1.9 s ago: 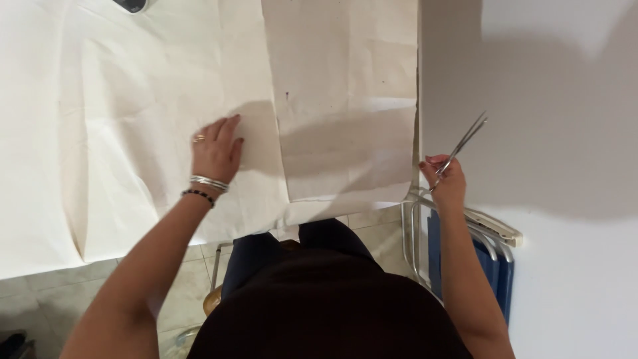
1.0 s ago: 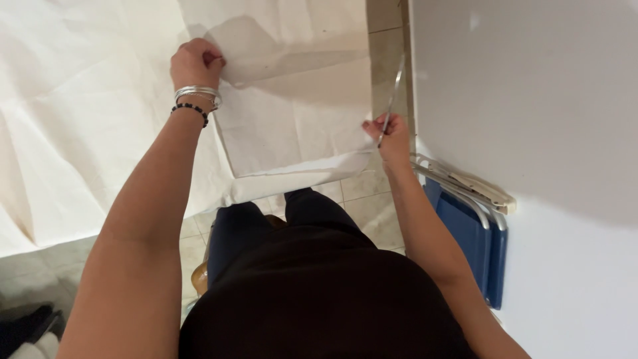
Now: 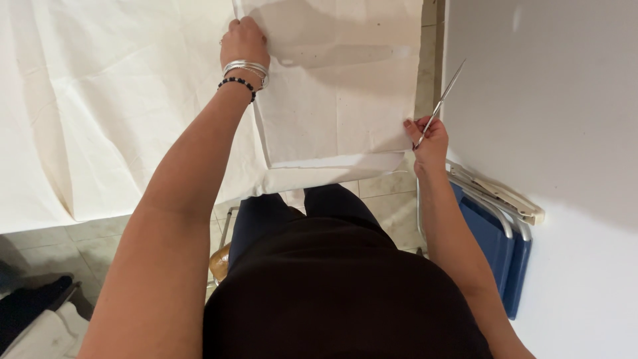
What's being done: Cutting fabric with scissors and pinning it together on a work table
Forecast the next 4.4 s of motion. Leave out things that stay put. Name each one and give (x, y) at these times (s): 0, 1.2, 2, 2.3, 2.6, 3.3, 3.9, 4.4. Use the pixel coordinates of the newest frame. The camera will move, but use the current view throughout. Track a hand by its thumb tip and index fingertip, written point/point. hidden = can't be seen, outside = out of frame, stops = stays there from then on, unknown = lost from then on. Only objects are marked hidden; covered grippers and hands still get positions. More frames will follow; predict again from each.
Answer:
metal scissors: (438, 108) (433, 111) (437, 96) (436, 99) (433, 106) (449, 110) (406, 138) (278, 145)
rectangular gray-beige paper pattern: (334, 70) (334, 40) (337, 38) (337, 39) (337, 39) (333, 38) (295, 77) (173, 110)
left hand: (256, 40)/(254, 36) outside (283, 105)/(259, 90) (266, 100)/(261, 87) (260, 100)/(259, 96) (263, 94)/(239, 96) (213, 117)/(192, 95) (130, 157)/(123, 156)
right hand: (407, 121)/(419, 124) (405, 122)/(421, 121) (411, 116)/(425, 111) (411, 120)/(422, 118) (413, 117)/(424, 122) (415, 121)/(426, 118) (380, 156)/(388, 145) (270, 175)/(280, 165)

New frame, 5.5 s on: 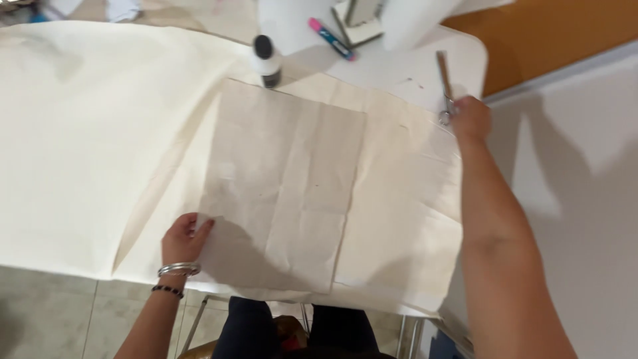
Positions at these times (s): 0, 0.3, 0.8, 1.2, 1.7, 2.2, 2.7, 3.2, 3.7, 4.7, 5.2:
metal scissors: (447, 90) (437, 106) stops
rectangular gray-beige paper pattern: (281, 187) (279, 189) (270, 189) (260, 189) (265, 171) (265, 200) (265, 200) (265, 200) (265, 200) (260, 201) (259, 199)
large cream fabric sheet: (135, 155) (135, 155) (135, 155) (135, 155) (135, 155) (142, 183) (107, 190) (92, 203) (106, 210) (107, 199) (107, 199)
white bottle with black cap and label: (267, 62) (267, 62) (267, 29) (272, 16) hidden hidden hidden hidden hidden hidden hidden
left hand: (213, 221)/(199, 218) (213, 217)/(205, 216) (211, 221)/(209, 219) (204, 227)/(206, 220) (185, 202)/(190, 198) (85, 242)/(58, 250) (85, 239)/(77, 246) (88, 253)/(82, 256) (52, 242)/(53, 238) (196, 272)/(185, 262) (197, 273)/(183, 260)
right hand: (450, 114)/(455, 102) (350, 91)/(354, 70) (253, 26)/(266, 5) (269, 1)/outside (319, 260)/(336, 248) (317, 300)/(332, 294) (319, 283)/(329, 284) (323, 285)/(331, 285) (324, 293)/(330, 291) (342, 306)/(347, 302) (344, 299)/(349, 291)

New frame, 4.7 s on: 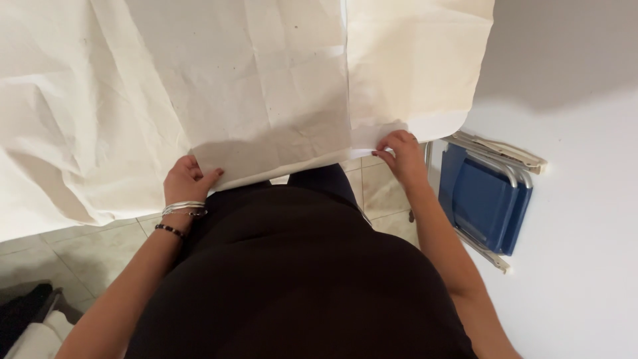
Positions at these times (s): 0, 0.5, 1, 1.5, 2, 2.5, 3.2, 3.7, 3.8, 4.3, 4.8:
rectangular gray-beige paper pattern: (254, 70) (250, 68) (248, 56) (253, 47) (243, 31) (241, 33) (243, 37) (243, 37) (243, 37) (241, 38) (240, 41)
large cream fabric sheet: (105, 110) (105, 110) (105, 110) (105, 110) (105, 110) (105, 110) outside (15, 85) (4, 93) (24, 88) (24, 88)
left hand: (222, 171)/(205, 166) (222, 172)/(201, 165) (226, 174)/(208, 167) (212, 157)/(202, 151) (186, 118)/(179, 116) (186, 117)/(179, 121) (148, 178)/(112, 187) (134, 185)/(133, 197) (136, 188)/(134, 199) (211, 170)/(195, 164) (208, 166)/(202, 171)
right hand: (375, 153)/(379, 148) (375, 146)/(378, 137) (342, 120)/(351, 109) (344, 113)/(351, 104) (336, 91)/(342, 91) (336, 91)/(340, 89) (339, 129)/(348, 124) (339, 146)/(347, 136) (339, 150)/(347, 139) (336, 149)/(346, 138) (337, 141)/(347, 136)

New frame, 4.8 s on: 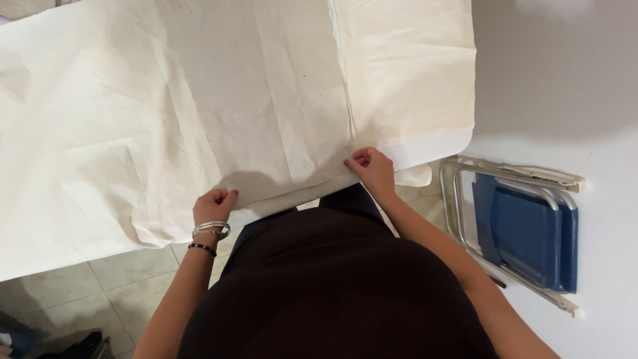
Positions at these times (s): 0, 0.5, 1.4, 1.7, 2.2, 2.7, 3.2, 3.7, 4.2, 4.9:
rectangular gray-beige paper pattern: (261, 90) (266, 89) (270, 91) (268, 93) (265, 96) (266, 95) (269, 92) (266, 99) stops

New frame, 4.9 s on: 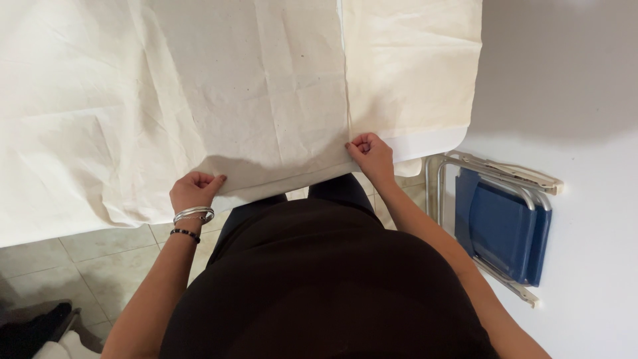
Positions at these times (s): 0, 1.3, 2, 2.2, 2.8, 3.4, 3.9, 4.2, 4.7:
rectangular gray-beige paper pattern: (259, 80) (265, 67) (266, 65) (265, 65) (257, 53) stops
left hand: (224, 178)/(214, 183) (225, 175)/(218, 181) (302, 96)/(287, 57) (291, 62)/(271, 17) (259, 13)/outside (256, 12)/outside (244, 10)/outside (236, 13)/outside (236, 12)/outside
right hand: (346, 146)/(354, 146) (346, 147)/(356, 147) (349, 146)/(358, 148) (348, 147)/(359, 148) outside outside outside outside outside

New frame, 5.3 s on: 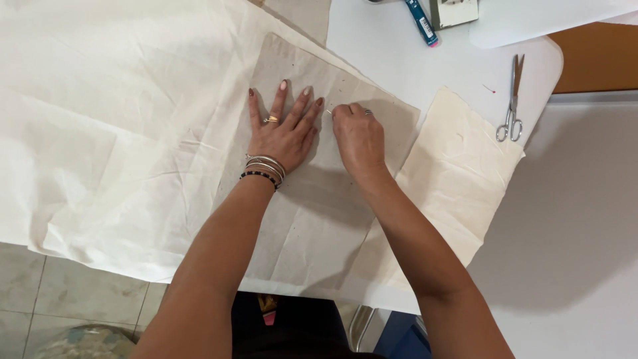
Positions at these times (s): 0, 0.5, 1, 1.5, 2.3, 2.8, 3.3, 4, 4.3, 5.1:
beige paper sheet with pink writing: (301, 16) (301, 16) (301, 16) (301, 16) (301, 16) outside outside (114, 30) stops
left hand: (315, 126)/(324, 100) (313, 128)/(314, 102) (313, 124)/(314, 99) (316, 127)/(321, 107) (314, 124)/(319, 94) (311, 128)/(319, 97) (315, 140)/(313, 121) (324, 142)/(323, 96) (332, 149)/(322, 97) (348, 153)/(333, 102)
right hand: (338, 119)/(340, 120) (333, 114)/(334, 112) (324, 110)/(326, 111) (328, 108)/(341, 106) (311, 14)/(336, 4) outside outside (315, 122)/(321, 79) (394, 97)/(407, 70) (478, 120)/(484, 113)

